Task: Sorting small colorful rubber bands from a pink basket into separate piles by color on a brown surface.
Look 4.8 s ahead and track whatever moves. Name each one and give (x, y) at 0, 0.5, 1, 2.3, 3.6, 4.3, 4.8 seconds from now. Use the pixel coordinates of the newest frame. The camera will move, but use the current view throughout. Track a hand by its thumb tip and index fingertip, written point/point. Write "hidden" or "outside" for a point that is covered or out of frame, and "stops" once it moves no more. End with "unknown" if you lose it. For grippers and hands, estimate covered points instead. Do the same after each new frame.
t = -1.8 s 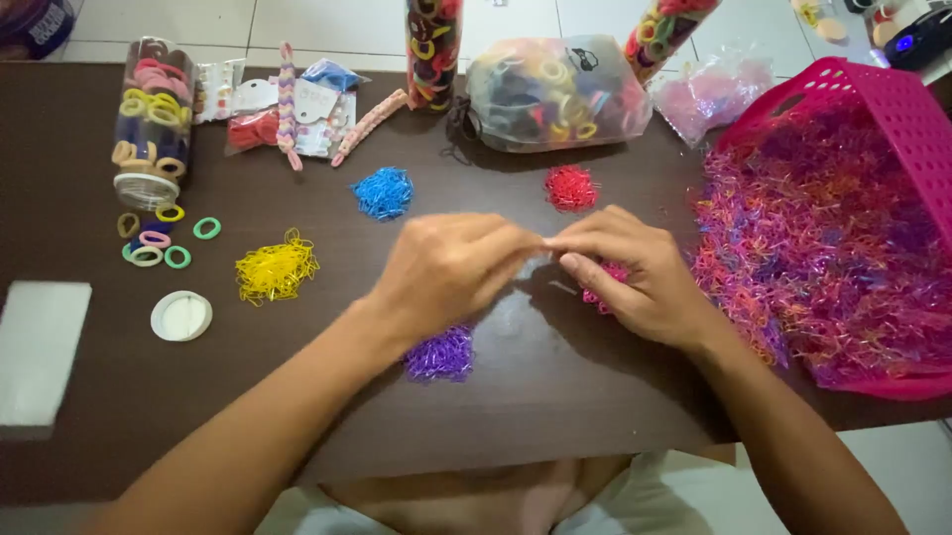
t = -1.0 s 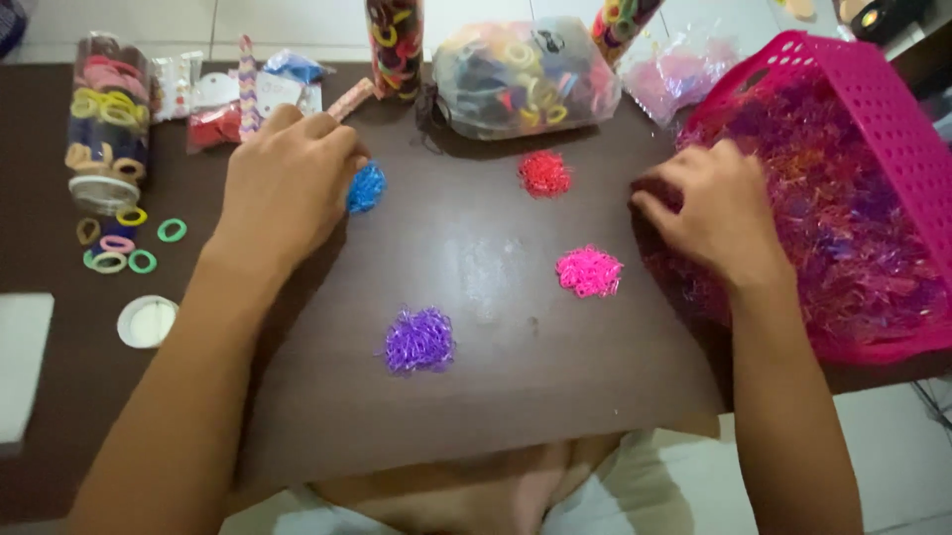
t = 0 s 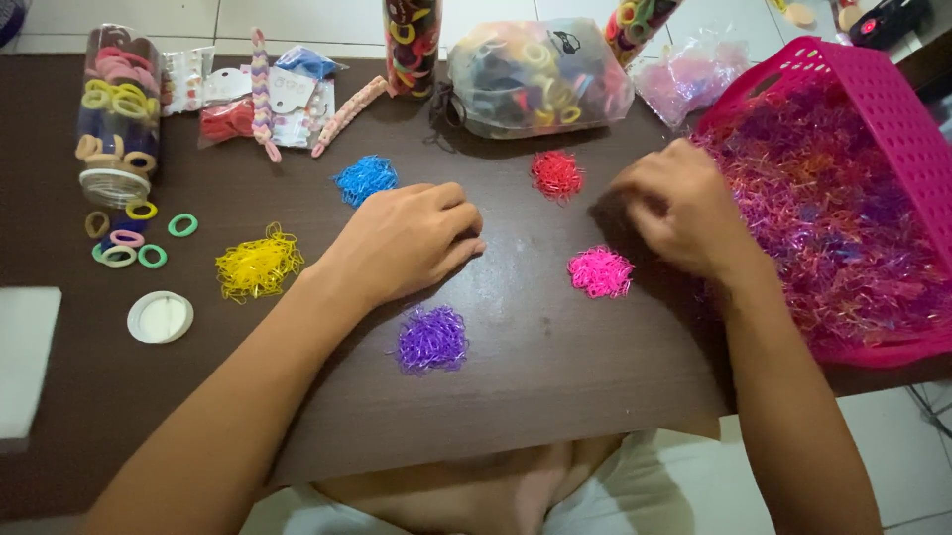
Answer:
small red rubber band: (611, 190) (554, 205) (557, 193) hidden hidden hidden hidden
small pink rubber band: hidden hidden hidden hidden (691, 181) (628, 211) (606, 226)
right hand: (627, 198)/(618, 193) (571, 231)/(564, 208) (701, 171)/(669, 156) (712, 173)/(697, 162) (698, 186)/(695, 172) (634, 218)/(638, 204) (610, 228)/(618, 224)

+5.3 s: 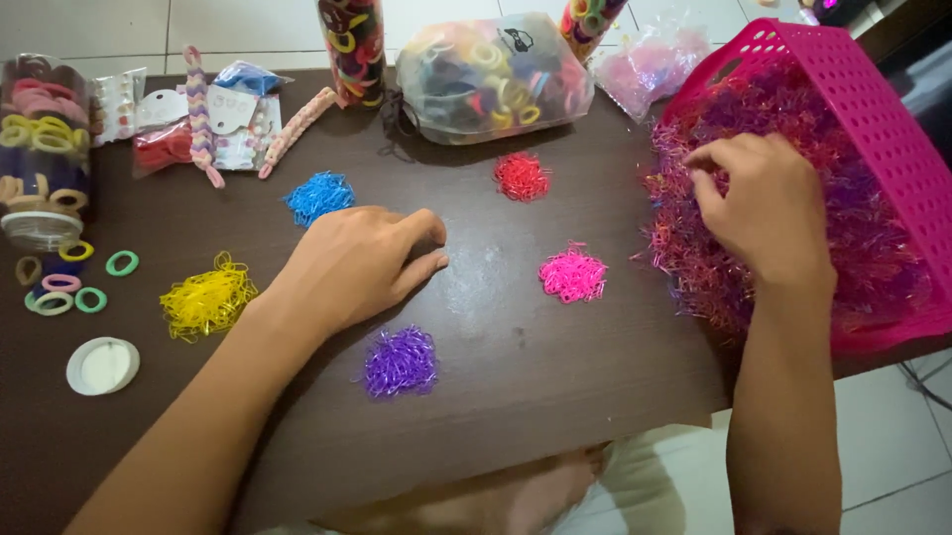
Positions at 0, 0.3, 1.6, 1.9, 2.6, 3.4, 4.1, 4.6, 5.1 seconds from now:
small purple rubber band: hidden hidden (560, 221) (515, 283) (496, 299) hidden hidden hidden hidden
left hand: (442, 261)/(428, 245) (443, 259)/(431, 245) (464, 269)/(459, 238) (513, 293)/(505, 283) (486, 307)/(475, 302) (463, 424)/(458, 321) (462, 416)/(467, 367) (460, 341)/(468, 293) (479, 268)/(484, 250)
right hand: (690, 172)/(684, 160) (650, 206)/(653, 176) (567, 220)/(566, 223) (525, 285)/(517, 276) (508, 296)/(503, 288) (598, 194)/(597, 194) (604, 198)/(601, 192) (632, 174)/(628, 170) (690, 172)/(684, 167)

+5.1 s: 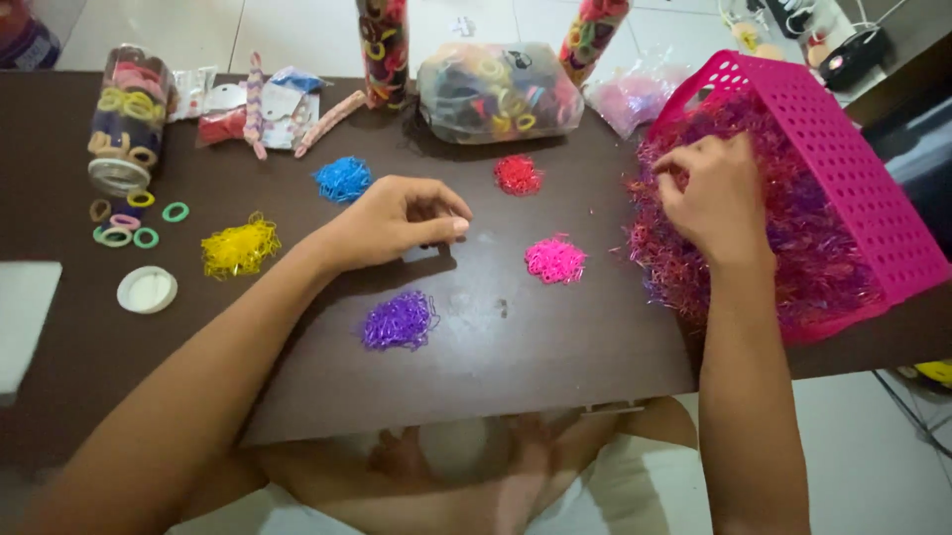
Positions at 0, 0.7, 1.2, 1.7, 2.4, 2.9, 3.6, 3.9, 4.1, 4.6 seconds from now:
small blue rubber band: hidden hidden hidden hidden hidden hidden hidden (629, 183) (582, 196) (486, 225)
left hand: (465, 230)/(473, 218) (466, 237)/(474, 228) (513, 258)/(517, 223) (248, 185)/(255, 175) (462, 250)/(440, 240) (460, 249)/(437, 241) (458, 249)/(432, 244) (459, 249)/(432, 241) (465, 246)/(462, 226) (478, 230)/(483, 227)
right hand: (665, 179)/(659, 174) (645, 183)/(647, 178) (522, 222)/(529, 227) (564, 186)/(565, 186) (642, 184)/(637, 174) (641, 208)/(643, 206) (629, 209)/(650, 214) (634, 185)/(640, 193) (584, 199)/(583, 198) (512, 230)/(510, 221)

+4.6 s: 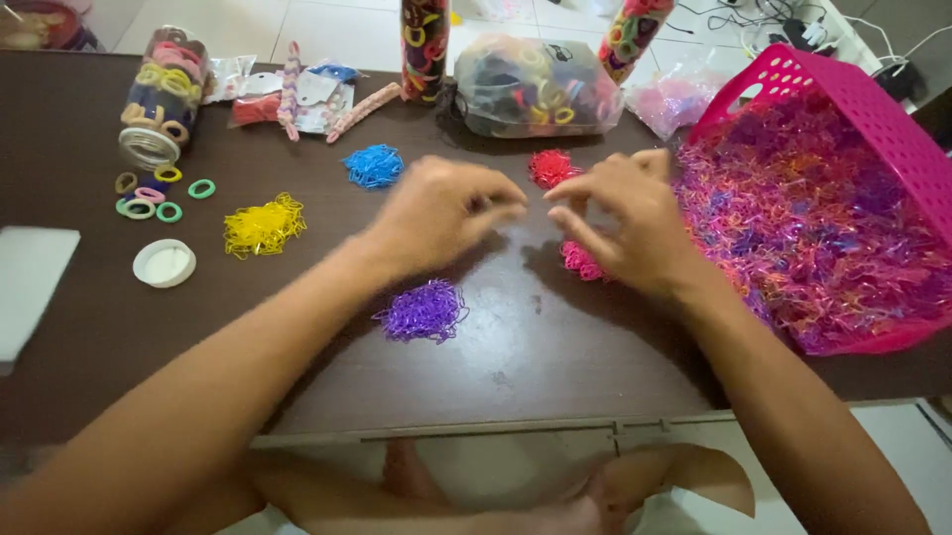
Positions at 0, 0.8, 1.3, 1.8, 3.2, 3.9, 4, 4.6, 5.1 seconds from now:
small blue rubber band: (525, 205) (392, 111) hidden hidden hidden hidden hidden hidden hidden
small red rubber band: (631, 208) (631, 208) (631, 208) (630, 208) (607, 173) (584, 173) hidden hidden hidden
left hand: (517, 210)/(521, 207) (384, 118)/(389, 97) (417, 179)/(402, 171) (419, 186)/(398, 167) stops
right hand: (554, 209)/(554, 199) (663, 148)/(662, 149) (694, 144)/(675, 136) (639, 211)/(642, 205) (623, 174)/(607, 176) (615, 182)/(590, 174) (613, 184)/(592, 181) (628, 170)/(596, 172) (718, 171)/(710, 164)

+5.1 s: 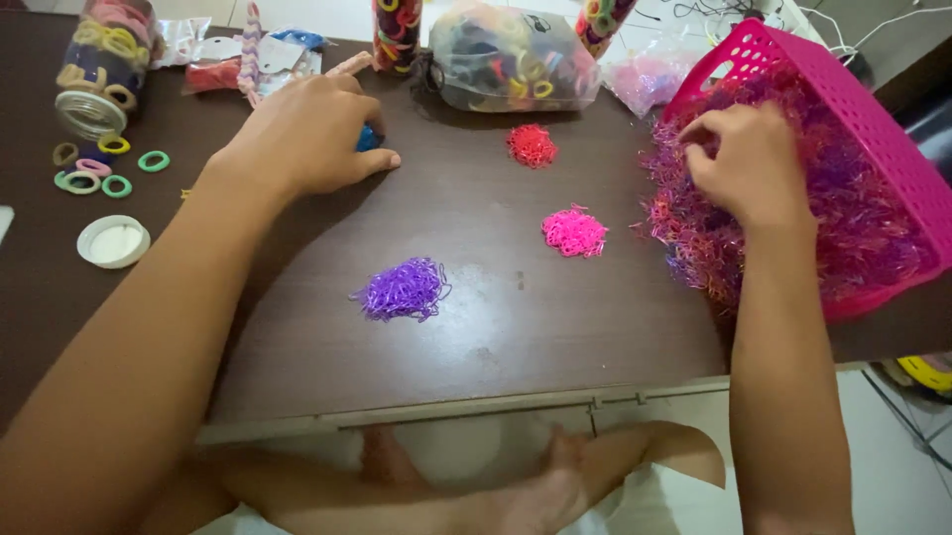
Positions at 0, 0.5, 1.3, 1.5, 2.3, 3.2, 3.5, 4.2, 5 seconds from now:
right hand: (691, 147)/(684, 142) (700, 206)/(663, 198) (675, 192)/(667, 185) (665, 189)/(657, 179) (627, 181)/(626, 166) (679, 158)/(672, 150) (643, 174)/(654, 166) (667, 167)/(659, 148) (676, 145)/(667, 138)

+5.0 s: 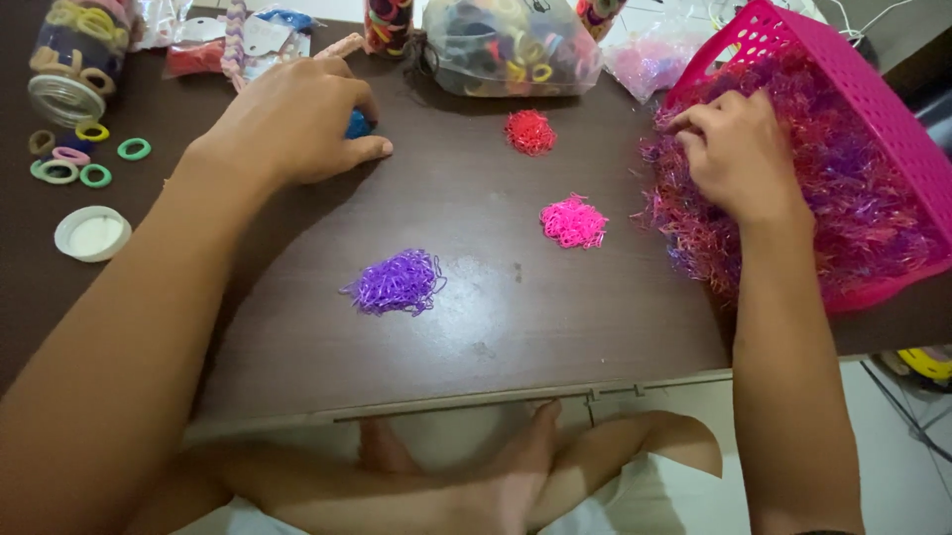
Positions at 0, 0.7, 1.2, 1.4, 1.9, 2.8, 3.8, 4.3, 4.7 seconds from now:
small purple rubber band: hidden (661, 132) (622, 107) (639, 108) (485, 207) (427, 250) hidden hidden hidden
left hand: (387, 150)/(366, 123) (387, 150)/(362, 122) (383, 150)/(363, 124) (384, 151)/(362, 125) (482, 203)/(494, 196) (426, 248)/(423, 255) (450, 176)/(429, 170) stops
right hand: (681, 132)/(671, 125) (665, 135)/(670, 131) (655, 128)/(624, 101) (662, 128)/(636, 107) (490, 209)/(492, 214) (676, 120)/(677, 117) (674, 124)/(680, 113) (674, 127)/(682, 114) (675, 122)/(683, 121)

